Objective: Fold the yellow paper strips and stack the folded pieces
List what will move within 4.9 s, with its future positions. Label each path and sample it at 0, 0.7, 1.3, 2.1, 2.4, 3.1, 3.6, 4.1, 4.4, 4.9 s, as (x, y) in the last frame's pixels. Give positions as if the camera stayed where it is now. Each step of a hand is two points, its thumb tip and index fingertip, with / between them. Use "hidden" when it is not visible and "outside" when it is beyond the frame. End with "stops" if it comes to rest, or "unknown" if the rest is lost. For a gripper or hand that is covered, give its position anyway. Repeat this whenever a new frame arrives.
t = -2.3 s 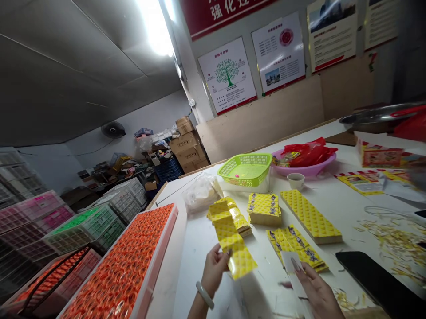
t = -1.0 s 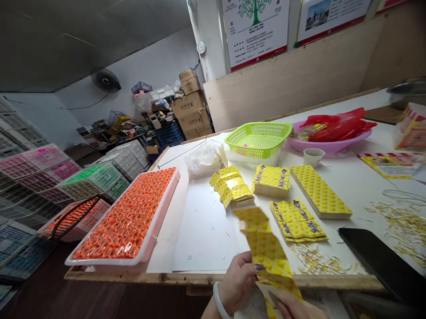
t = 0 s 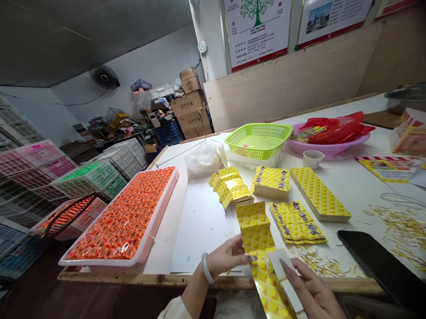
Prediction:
yellow patterned paper strip: (262, 257) (258, 256) (259, 264) (252, 241) (253, 235) (263, 243) (262, 244) (270, 251) (270, 251) (267, 252)
white and yellow slotted paper insert: (285, 276) (279, 276) (282, 280) (271, 253) (274, 250) (263, 232) stops
left hand: (256, 259)/(263, 242) (248, 227)/(251, 224) (250, 237)/(248, 238) (248, 243)/(243, 229) (257, 243)/(252, 238) (268, 252)/(268, 251) (260, 240)/(251, 213) (264, 237)/(264, 236) (264, 236)/(264, 239) (258, 235)/(258, 237)
right hand: (285, 267)/(273, 262) (276, 265)/(266, 260) (279, 268)/(268, 262) (263, 239)/(259, 242) (269, 236)/(268, 241) (265, 231)/(262, 222) (264, 231)/(262, 216) (266, 232)/(266, 217) (266, 232)/(266, 216) (262, 231)/(257, 214)

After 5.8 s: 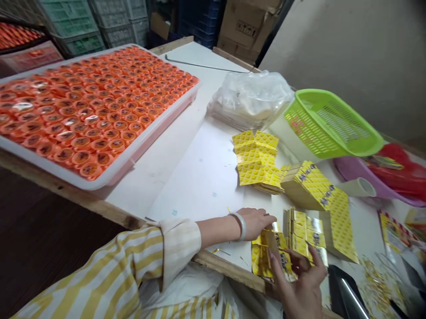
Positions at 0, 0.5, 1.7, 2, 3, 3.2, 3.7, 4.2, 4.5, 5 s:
white and yellow slotted paper insert: (276, 248) (275, 244) (269, 239) (266, 237) (269, 243) (268, 244) (268, 244) (269, 243) (274, 250) (267, 244)
left hand: (263, 228)/(274, 223) (264, 239)/(283, 219) (263, 238)/(269, 223) (263, 235)/(264, 229) (263, 246)/(276, 230) (262, 248)/(275, 233) (256, 246)/(259, 245) (253, 243)/(270, 240) (254, 242)/(269, 242) (253, 239)/(273, 223)
right hand: (271, 252)/(309, 242) (273, 259)/(271, 272) (274, 242)/(268, 230) (273, 239)/(267, 229) (283, 258)/(270, 243) (276, 255)/(269, 248) (277, 258)/(277, 231) (274, 256)/(269, 233) (296, 267)/(295, 247) (279, 258)/(278, 251)

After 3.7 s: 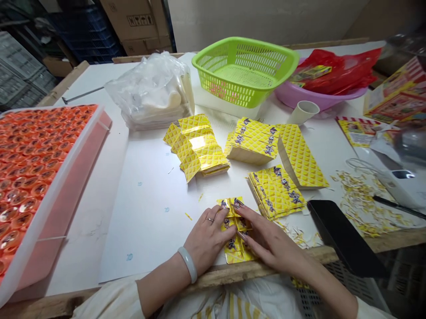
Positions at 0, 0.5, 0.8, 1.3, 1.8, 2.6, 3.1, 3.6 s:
yellow patterned paper strip: (235, 234) (236, 234) (238, 235) (231, 233) (254, 247) hidden hidden hidden
white and yellow slotted paper insert: (236, 226) (237, 224) (241, 230) (234, 227) (259, 241) hidden hidden hidden
yellow patterned paper strip: (183, 152) (183, 152) (183, 152) (183, 152) (183, 152) (183, 152) (178, 143) (197, 188)
left hand: (228, 234)/(232, 230) (226, 232)/(238, 220) (226, 231)/(238, 223) (221, 230)/(226, 206) (210, 241)/(207, 222) (216, 249)/(214, 224) (193, 157)/(179, 155) (212, 232)/(219, 228)
right hand: (246, 236)/(235, 210) (243, 236)/(230, 216) (261, 236)/(254, 217) (251, 233)/(248, 226) (275, 269)/(282, 241) unknown

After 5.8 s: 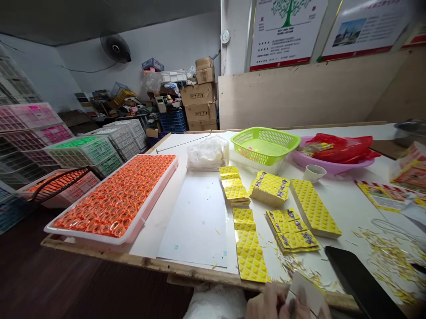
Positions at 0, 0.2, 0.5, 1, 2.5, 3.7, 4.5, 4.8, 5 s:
yellow patterned paper strip: (248, 245) (250, 246) (255, 242) (254, 238) (255, 244) (248, 261) (252, 258) (253, 252) (254, 241)
white and yellow slotted paper insert: hidden (316, 287) (280, 266) (292, 277) (287, 272) (268, 274) (278, 273) (278, 261) (272, 246)

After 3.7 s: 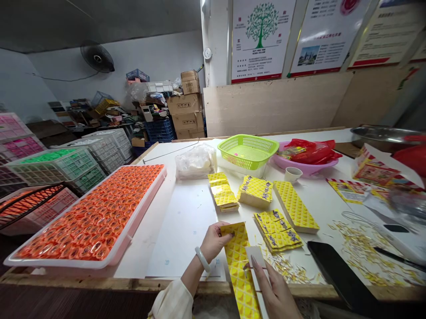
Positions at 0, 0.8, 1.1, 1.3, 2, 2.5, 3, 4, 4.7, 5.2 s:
yellow patterned paper strip: (240, 267) (244, 264) (245, 257) (245, 245) (263, 250) (267, 237) (255, 247) (265, 252) (274, 262) (276, 266)
white and yellow slotted paper insert: (258, 276) (267, 274) (266, 262) (261, 248) (256, 234) (296, 241) (285, 247) (251, 238) (258, 239) (253, 236)
left hand: (236, 234)/(236, 230) (234, 230)/(236, 237) (220, 222)/(215, 224) (251, 266)/(242, 239) (253, 255)/(250, 256) (249, 237)/(251, 239) (247, 241)/(243, 244) (251, 255)/(251, 259) (249, 242)/(249, 243) (248, 242)/(249, 245)
right hand: (253, 266)/(245, 256) (262, 261)/(253, 252) (261, 247)/(253, 244) (255, 236)/(250, 238) (253, 236)/(258, 239) (290, 228)/(295, 230) (279, 235)/(281, 236) (250, 241)/(253, 238) (255, 240)/(262, 241) (250, 237)/(259, 239)

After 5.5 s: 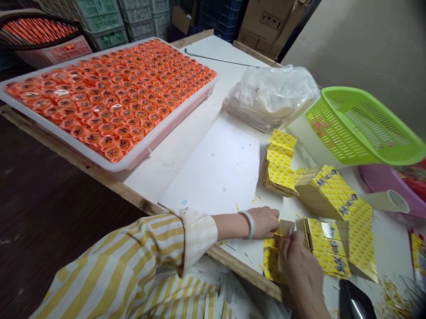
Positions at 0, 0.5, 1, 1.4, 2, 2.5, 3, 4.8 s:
yellow patterned paper strip: (273, 252) (273, 255) (275, 256) (276, 255) (281, 253) (282, 255) (279, 255) (299, 258)
white and yellow slotted paper insert: (286, 234) (287, 236) (285, 257) (286, 253) (283, 246) (285, 246) (283, 249) (305, 252)
left hand: (274, 236)/(271, 234) (275, 236)/(289, 228) (276, 237)/(295, 226) (274, 247)/(297, 228) (276, 254)/(303, 233) (271, 245)/(294, 224) (275, 255)/(280, 239) (303, 278)/(286, 253)
right hand: (285, 234)/(288, 241) (280, 233)/(284, 236) (287, 261)/(291, 267) (286, 267)/(283, 278) (275, 264)/(272, 268) (291, 256)/(289, 236) (290, 261)/(285, 237) (312, 285)/(309, 269)

